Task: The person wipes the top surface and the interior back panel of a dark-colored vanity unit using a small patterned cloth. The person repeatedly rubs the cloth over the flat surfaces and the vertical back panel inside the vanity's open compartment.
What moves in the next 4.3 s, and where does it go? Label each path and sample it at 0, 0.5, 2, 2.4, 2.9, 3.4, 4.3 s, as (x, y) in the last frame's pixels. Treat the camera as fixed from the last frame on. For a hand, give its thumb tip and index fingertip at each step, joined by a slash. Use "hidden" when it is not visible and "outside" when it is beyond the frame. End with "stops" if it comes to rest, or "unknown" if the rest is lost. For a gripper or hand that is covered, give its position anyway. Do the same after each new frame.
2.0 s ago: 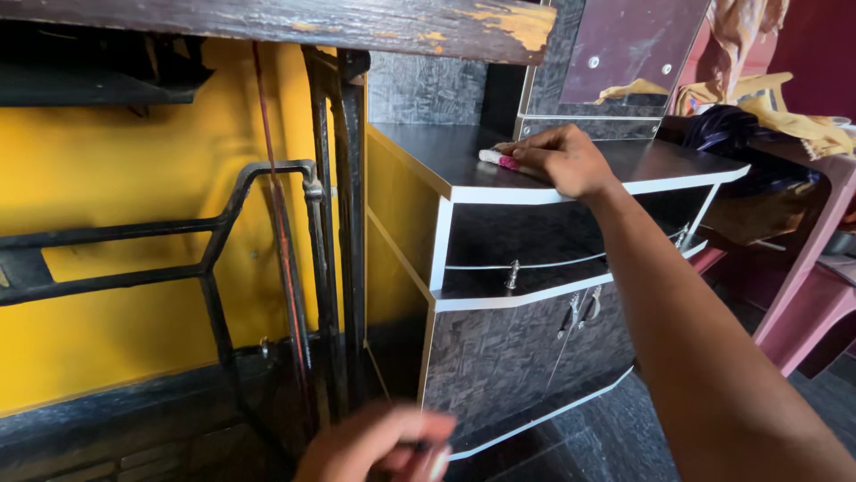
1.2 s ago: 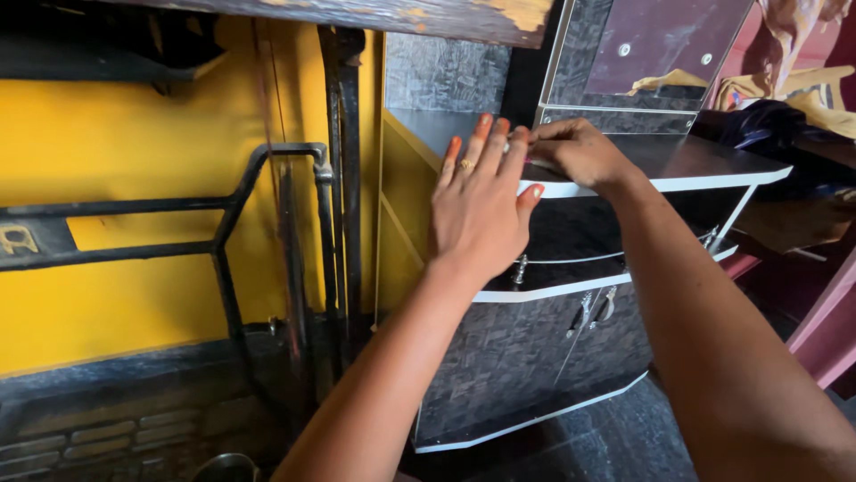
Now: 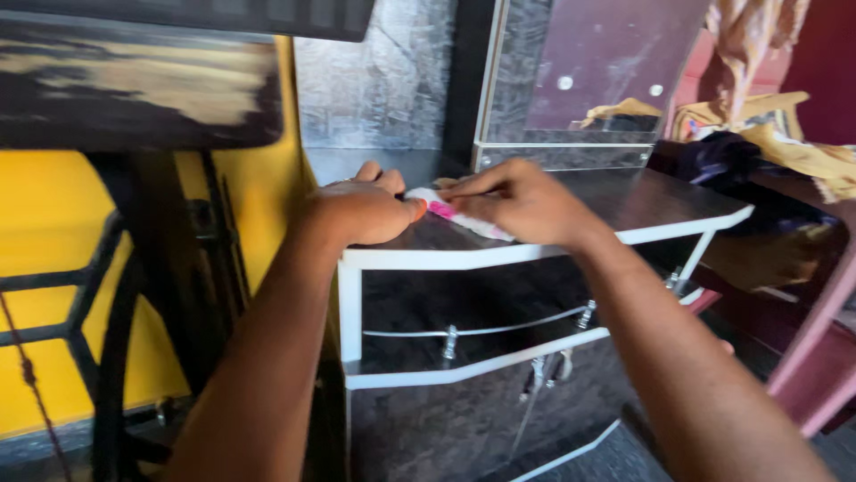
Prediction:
small white cloth with colored dots: (452, 216) (455, 218) (504, 214) hidden hidden hidden (442, 154)
left hand: (421, 199)/(394, 186) (419, 158)/(405, 141) (507, 171)/(477, 194) unknown
right hand: (462, 208)/(446, 199) (445, 200)/(433, 206) (542, 193)/(539, 183) (537, 198)/(522, 184) (535, 187)/(526, 176) stops

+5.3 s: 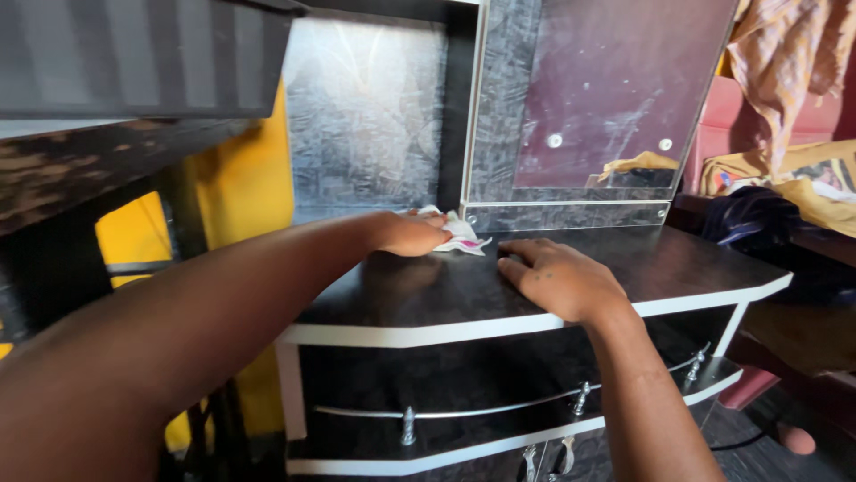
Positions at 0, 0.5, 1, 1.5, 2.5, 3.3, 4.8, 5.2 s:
small white cloth with colored dots: (453, 233) (416, 220) (392, 222) (383, 223) (383, 217) (407, 218) (352, 217) (348, 243)
left hand: (448, 237)/(446, 223) (389, 217)/(390, 204) (360, 212)/(350, 213) (354, 207)/(355, 197) (369, 224)/(378, 213) (401, 231)/(409, 224) (344, 219)/(349, 214) (342, 252)/(349, 251)

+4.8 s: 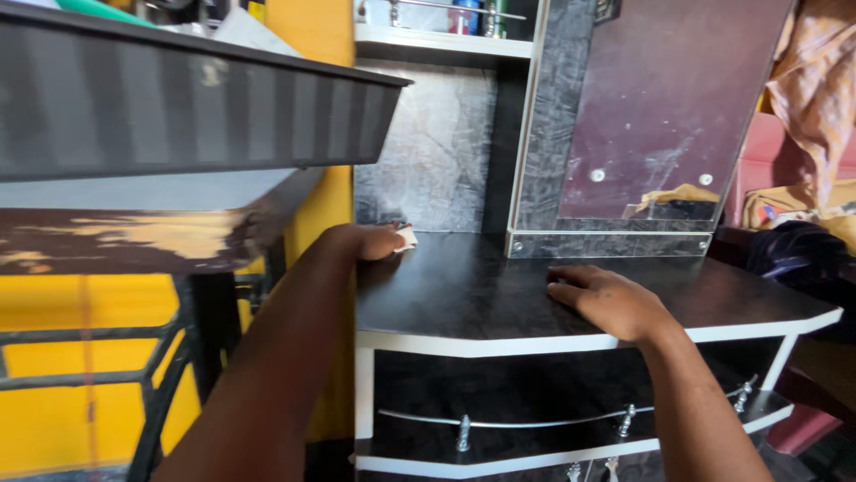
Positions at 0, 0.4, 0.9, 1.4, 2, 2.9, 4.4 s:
small white cloth with colored dots: (404, 238) (403, 262) (438, 279) (408, 249) (475, 282) (446, 274) (484, 259)
left hand: (398, 241)/(400, 236) (398, 270)/(403, 270) (441, 284)/(451, 275) (406, 255)/(409, 241) (476, 294)/(478, 288) (460, 286)/(447, 241) (477, 266)/(471, 265)

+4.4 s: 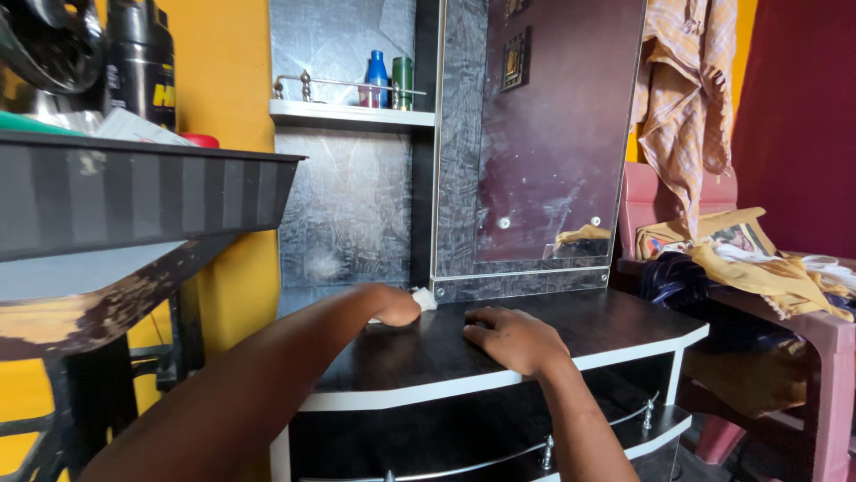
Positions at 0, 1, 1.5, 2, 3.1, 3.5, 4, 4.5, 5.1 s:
small white cloth with colored dots: (417, 303) (421, 300) (397, 283) (398, 302) (403, 295) (410, 283) (408, 299) (413, 285) (379, 294)
left hand: (411, 311)/(406, 310) (415, 314)/(416, 309) (398, 299)/(390, 291) (403, 308)/(397, 305) (409, 299)/(408, 294) (414, 291)/(401, 281) (413, 296)/(406, 292) (416, 292)/(407, 294) (379, 308)/(370, 313)
right hand: (468, 328)/(471, 313) (468, 326)/(476, 300) (468, 327)/(477, 298) (451, 420)/(462, 410) (425, 328)/(441, 316) (426, 330)/(443, 320) (431, 334)/(441, 323) stops

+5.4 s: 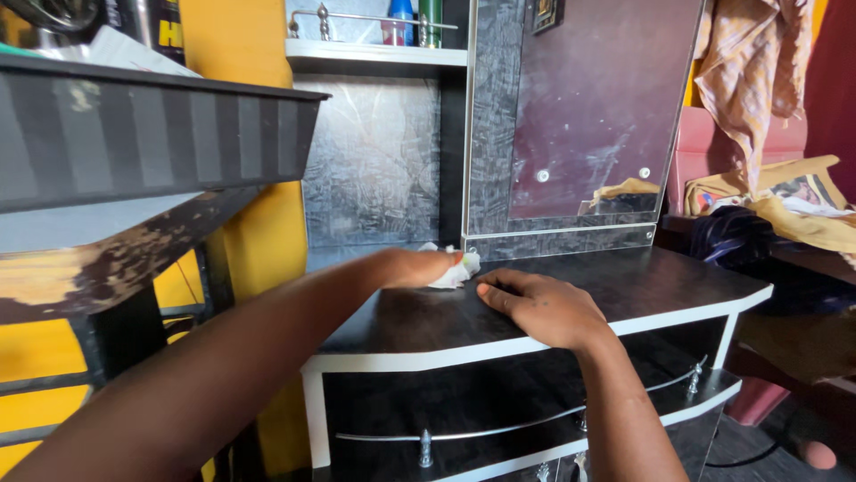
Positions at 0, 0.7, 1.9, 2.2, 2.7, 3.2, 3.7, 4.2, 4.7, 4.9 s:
small white cloth with colored dots: (452, 272) (399, 249) (373, 260) (407, 277) (386, 254) (373, 273) (422, 264) (375, 265) (374, 250) (395, 249)
left hand: (462, 257)/(454, 272) (393, 226)/(387, 249) (388, 244)/(364, 254) (419, 254)/(404, 262) (385, 246)/(365, 251) (387, 273)/(375, 284) (430, 255)/(407, 252) (344, 285)/(295, 263) (347, 335)/(344, 323) (345, 333)/(341, 319)
right hand: (478, 290)/(484, 286) (482, 297)/(483, 282) (486, 298)/(478, 284) (487, 301)/(479, 291) (488, 301)/(479, 287) (491, 303)/(480, 290) (485, 300)/(475, 285) (444, 267)/(441, 255) (344, 257)/(356, 251) (342, 256)/(348, 251)

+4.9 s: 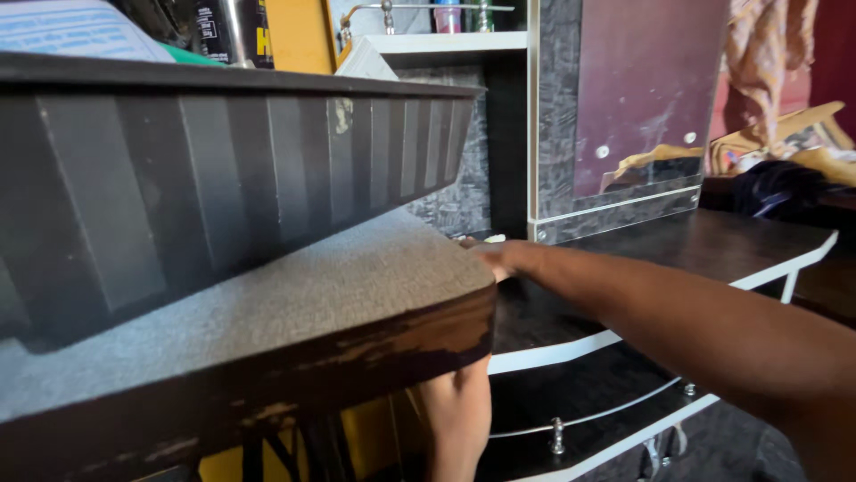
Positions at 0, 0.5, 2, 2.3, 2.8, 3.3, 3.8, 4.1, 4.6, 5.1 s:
small white cloth with colored dots: (484, 241) (415, 261) (466, 245) (460, 259) (472, 241) (463, 277) (486, 270) (513, 236) (597, 251) (596, 256)
left hand: (480, 337)/(465, 323) (477, 320)/(426, 283) (419, 230)/(386, 256) (417, 230)/(387, 250) (425, 233)/(391, 249) (424, 234)/(391, 236) (470, 262)/(408, 248) (461, 252)/(406, 252) (446, 248)/(413, 255) (453, 245)/(431, 261)
right hand: (428, 257)/(422, 251) (413, 274)/(388, 262) (447, 253)/(434, 239) (449, 270)/(427, 254) (453, 245)/(445, 229) (450, 283)/(427, 269) (500, 280)/(488, 270) (517, 216)/(508, 222) (605, 224)/(579, 219) (610, 231)/(582, 227)

